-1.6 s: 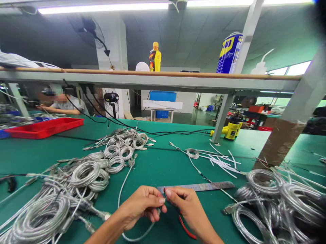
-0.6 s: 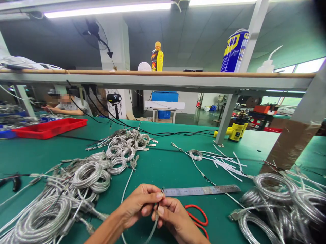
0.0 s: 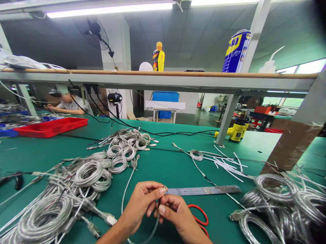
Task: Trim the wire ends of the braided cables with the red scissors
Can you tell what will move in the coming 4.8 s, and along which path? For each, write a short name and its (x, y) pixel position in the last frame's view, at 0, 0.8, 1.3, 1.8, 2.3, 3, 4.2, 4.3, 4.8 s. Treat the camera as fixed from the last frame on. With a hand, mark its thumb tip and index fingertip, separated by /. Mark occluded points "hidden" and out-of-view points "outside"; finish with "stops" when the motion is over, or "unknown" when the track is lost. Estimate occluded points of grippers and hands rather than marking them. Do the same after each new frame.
left hand: (165, 189)/(168, 193) (167, 191)/(167, 197) (167, 192)/(166, 199) (168, 195)/(165, 203) (168, 195)/(167, 205) (167, 196)/(166, 201) (158, 198)/(156, 201) (157, 195)/(155, 198) (160, 198)/(158, 201)
right hand: (161, 209)/(158, 211) (159, 208)/(162, 213) (162, 208)/(161, 210) (168, 195)/(167, 200) (169, 192)/(169, 198) (169, 192)/(168, 199) (174, 195)/(174, 189) (175, 195)/(174, 188) (167, 181)/(172, 195)

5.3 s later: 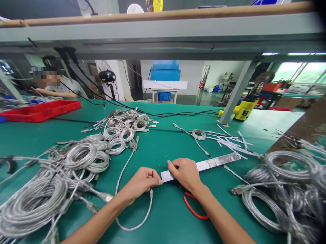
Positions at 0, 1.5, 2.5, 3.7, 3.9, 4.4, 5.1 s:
silver braided cable: (117, 192) (115, 196) stops
red-handled scissors: (192, 203) (192, 203) (174, 186) (173, 198) (172, 198) (189, 196) (201, 204)
left hand: (163, 181)/(161, 185) (161, 175)/(160, 179) (160, 170)/(159, 174) (161, 169)/(160, 174) (161, 170)/(160, 174) (160, 169)/(159, 175) (163, 175)/(161, 180)
right hand: (170, 161)/(175, 174) (185, 177)/(185, 179) (171, 183)/(178, 188) (163, 185)/(176, 199) (163, 184)/(177, 199) (192, 190)/(195, 193) (181, 167)/(181, 161)

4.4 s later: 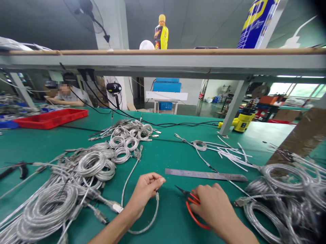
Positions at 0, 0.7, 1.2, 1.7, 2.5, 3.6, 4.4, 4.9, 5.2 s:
steel ruler: (205, 175) (207, 176) (206, 181) (209, 180) (210, 178) (209, 178) (208, 179) (210, 181) (209, 181)
red-handled scissors: (193, 204) (208, 211) stops
left hand: (166, 178)/(165, 184) (168, 183)/(166, 189) (167, 187)/(164, 191) (170, 192)/(168, 197) (172, 191)/(168, 197) (172, 195)/(170, 200) (169, 200)/(169, 204) (166, 181)/(165, 181) (165, 182)/(163, 182)
right hand: (196, 200)/(198, 204) (184, 177)/(184, 171) (176, 168)/(182, 182) (177, 167)/(187, 182) (176, 166)/(186, 180) (176, 167)/(187, 182) (175, 170)/(186, 185) (175, 169)/(177, 177) (166, 178)/(166, 186)

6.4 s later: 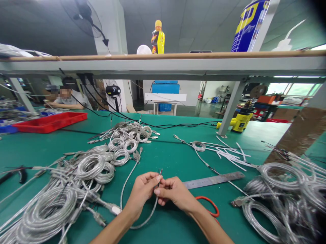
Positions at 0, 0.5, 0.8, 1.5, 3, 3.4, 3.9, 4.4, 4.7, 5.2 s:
left hand: (162, 176)/(163, 180) (160, 174)/(162, 176) (160, 174)/(162, 178) (160, 174)/(163, 176) (165, 179)/(166, 187) (159, 174)/(161, 176) (159, 171)/(161, 175) (157, 170)/(160, 171) (156, 170)/(159, 174) (156, 169)/(159, 170)
right hand: (157, 192)/(155, 195) (154, 196)/(153, 199) (154, 197)/(156, 200) (155, 195)/(151, 198) (164, 172)/(164, 176) (158, 178)/(157, 184) (152, 185)/(152, 187) (151, 189)/(150, 189) (152, 190)/(153, 191) (151, 190)/(151, 191)

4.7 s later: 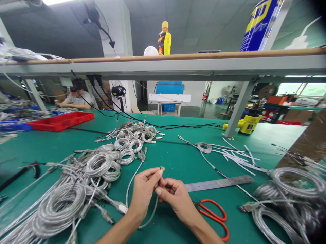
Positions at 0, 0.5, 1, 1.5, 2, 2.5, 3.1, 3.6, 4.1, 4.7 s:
silver braided cable: (127, 203) (127, 203) (127, 203) (128, 202) (127, 203) (127, 193) (127, 196) (128, 204) stops
left hand: (162, 170)/(165, 174) (163, 170)/(166, 170) (163, 169)/(166, 171) (164, 170)/(168, 173) (165, 172)/(168, 171) (165, 171)/(169, 174) (168, 174)/(169, 176) (170, 179)/(170, 185) (171, 179)/(169, 186) (170, 176)/(172, 180)
right hand: (158, 190)/(159, 191) (158, 190)/(157, 191) (158, 190)/(158, 192) (159, 190)/(159, 191) (160, 189)/(160, 192) (160, 188)/(158, 193) (162, 183)/(161, 186) (167, 176)/(168, 179) (169, 173)/(170, 178) (169, 173)/(169, 176)

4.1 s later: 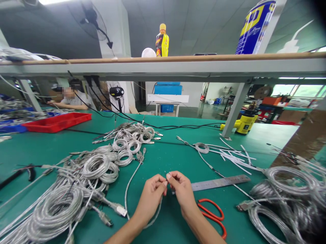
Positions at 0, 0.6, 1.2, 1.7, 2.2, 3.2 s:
silver braided cable: (126, 205) (125, 205) (126, 204) (126, 205) (127, 201) (126, 198)
red-handled scissors: (209, 214) (209, 214) (209, 214) (201, 205) (185, 193) (185, 207)
left hand: (169, 180)/(167, 187) (168, 176)/(170, 181) (165, 174)/(170, 178) (168, 174)/(170, 181) (169, 178)/(172, 186) (169, 183)/(171, 194)
right hand: (167, 174)/(168, 179) (167, 173)/(167, 177) (204, 200)/(197, 196) (210, 199)/(200, 192) (175, 193)/(181, 194) (172, 197)/(186, 204)

